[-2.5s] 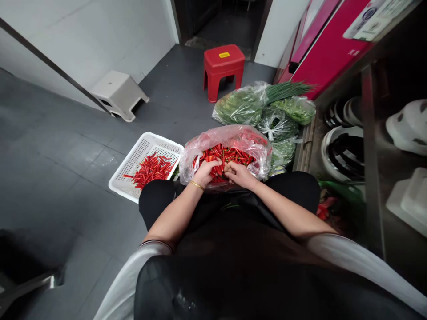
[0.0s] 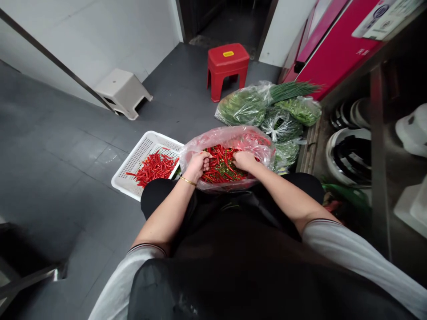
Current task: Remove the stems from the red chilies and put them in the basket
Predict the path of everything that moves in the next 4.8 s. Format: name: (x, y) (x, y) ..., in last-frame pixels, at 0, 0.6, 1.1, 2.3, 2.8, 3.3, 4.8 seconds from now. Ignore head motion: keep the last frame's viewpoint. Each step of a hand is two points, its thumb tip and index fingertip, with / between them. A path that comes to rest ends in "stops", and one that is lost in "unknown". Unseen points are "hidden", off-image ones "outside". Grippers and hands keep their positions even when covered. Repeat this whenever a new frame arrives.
handful of red chilies: (204, 161) (209, 161) (220, 163) (217, 162) (210, 164) (214, 165) (208, 157)
left hand: (213, 154)/(210, 157) (216, 156)/(215, 162) (227, 160)/(226, 166) (226, 163)/(225, 163) (217, 157)/(214, 160) (230, 165)/(222, 168) (221, 157)/(218, 161)
right hand: (236, 159)/(237, 159) (237, 158)/(237, 159) (225, 154)/(229, 160) (225, 155)/(228, 165) (231, 176)/(234, 174) (222, 175)/(223, 176) (232, 154)/(233, 157)

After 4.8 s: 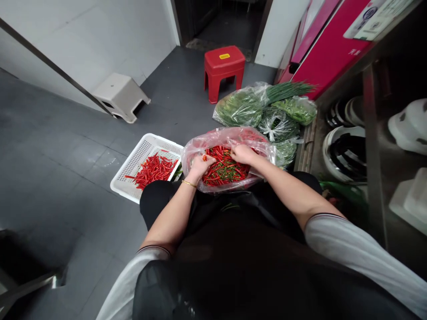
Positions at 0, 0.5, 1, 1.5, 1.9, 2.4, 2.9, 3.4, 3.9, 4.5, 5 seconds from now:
handful of red chilies: (206, 158) (220, 169) (219, 166) (210, 164) (219, 166) (211, 168) (211, 163) (203, 157) (207, 162) (221, 175) (202, 160)
left hand: (218, 158)/(216, 162) (229, 172)/(223, 174) (231, 169)/(224, 171) (222, 168)/(218, 168) (230, 171)/(222, 174) (223, 172)/(221, 174) (225, 164)/(224, 164) (215, 158)/(212, 158) (223, 161)/(215, 167) (230, 176)/(227, 176) (216, 160)/(212, 161)
right hand: (230, 155)/(231, 157) (229, 159)/(231, 163) (226, 161)/(229, 165) (229, 162)/(229, 162) (223, 163)/(225, 164) (218, 155)/(223, 156) (232, 160)/(232, 158) (228, 161)/(228, 159) (219, 169)/(223, 172) (223, 163)/(224, 170) (231, 168)/(233, 165)

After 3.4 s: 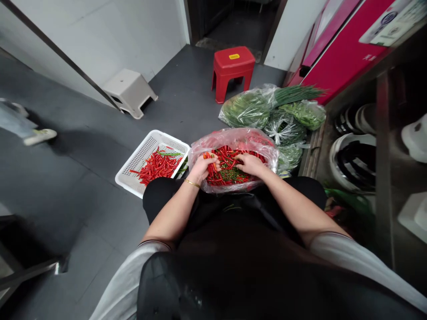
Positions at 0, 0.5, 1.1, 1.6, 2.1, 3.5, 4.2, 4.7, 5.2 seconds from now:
handful of red chilies: (209, 157) (212, 162) (225, 176) (207, 160) (217, 164) (212, 162) (217, 168) (212, 180) (146, 169)
left hand: (220, 159)/(217, 159) (228, 162)/(219, 168) (235, 178)/(232, 177) (221, 161)/(217, 162) (230, 167)/(225, 165) (226, 161)/(221, 162) (232, 168)/(227, 167) (231, 177)/(226, 180) (160, 165)/(157, 159)
right hand: (232, 163)/(233, 160) (224, 170)/(227, 173) (228, 164)/(228, 171) (235, 169)/(238, 167) (225, 158)/(226, 163) (233, 160)/(236, 160) (227, 175)/(230, 181) (229, 164)/(237, 175) (232, 175)/(233, 171)

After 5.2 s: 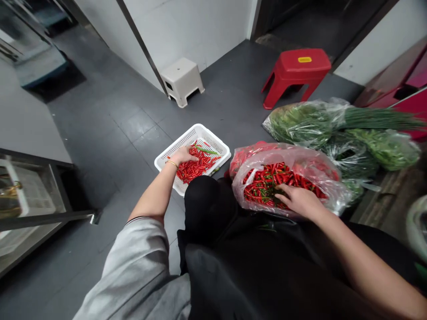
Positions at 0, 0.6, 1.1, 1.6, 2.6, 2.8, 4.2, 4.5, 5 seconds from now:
long green peppers: (207, 151) (202, 147) (208, 161) (190, 166) hidden hidden hidden hidden hidden
left hand: (200, 158)/(197, 151) (214, 154)/(214, 156) (221, 167)/(225, 163) (189, 169)/(197, 168) (155, 168)/(156, 168) (144, 177)/(143, 176) (272, 159)/(256, 161) (303, 141)/(285, 146) (294, 197)/(285, 196)
right hand: (277, 193)/(277, 188) (270, 193)/(266, 191) (228, 164)/(235, 166) (219, 170)/(227, 183) (258, 177)/(266, 187) (285, 192)/(287, 201) (290, 194)/(296, 201) (308, 188)/(312, 195) (291, 183)/(292, 195)

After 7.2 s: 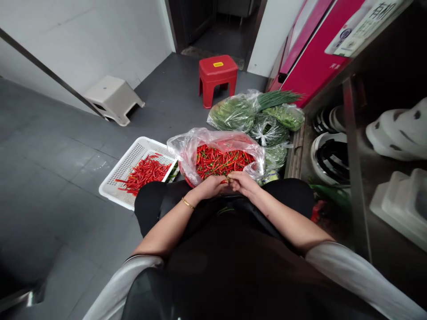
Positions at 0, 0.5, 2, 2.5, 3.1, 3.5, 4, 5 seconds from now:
handful of red chilies: (223, 181) (207, 166) (213, 174) (211, 167) (205, 167) (213, 176) (199, 163) (203, 165)
left hand: (230, 183)/(227, 188) (216, 164)/(216, 164) (222, 177)/(221, 177) (223, 169)/(221, 168) (217, 168)/(210, 168) (227, 173)/(219, 178) (212, 164)/(209, 165) (216, 165)/(208, 168)
right hand: (227, 174)/(231, 178) (225, 154)/(225, 156) (227, 171)/(226, 173) (223, 159)/(223, 162) (226, 163)/(228, 164) (223, 166)/(224, 168) (228, 169)/(228, 166) (236, 165)/(234, 165)

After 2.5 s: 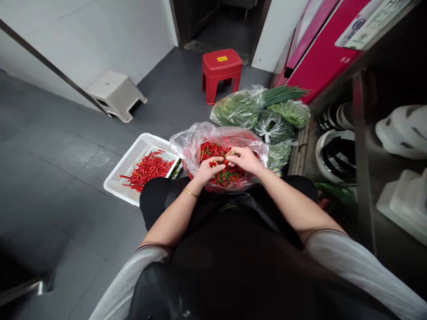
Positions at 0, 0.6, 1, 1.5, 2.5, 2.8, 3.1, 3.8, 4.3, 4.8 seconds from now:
handful of red chilies: (214, 164) (209, 164) (216, 173) (203, 160) (206, 161) (205, 159) (210, 163) (208, 162) (214, 164) (218, 164)
left hand: (227, 166)/(224, 165) (221, 165)/(214, 165) (230, 170)/(223, 175) (216, 161)/(213, 162) (220, 162)/(211, 165) (219, 158)/(207, 164) (223, 166)/(217, 164) (220, 164)/(212, 166) (226, 167)/(221, 168) (229, 167)/(222, 166)
right hand: (226, 156)/(226, 159) (229, 160)/(231, 162) (226, 163)/(227, 165) (231, 166)/(231, 164) (239, 162)/(237, 163) (236, 158)/(236, 158) (225, 157)/(226, 159) (233, 167)/(235, 167) (228, 171)/(229, 169) (224, 156)/(225, 161)

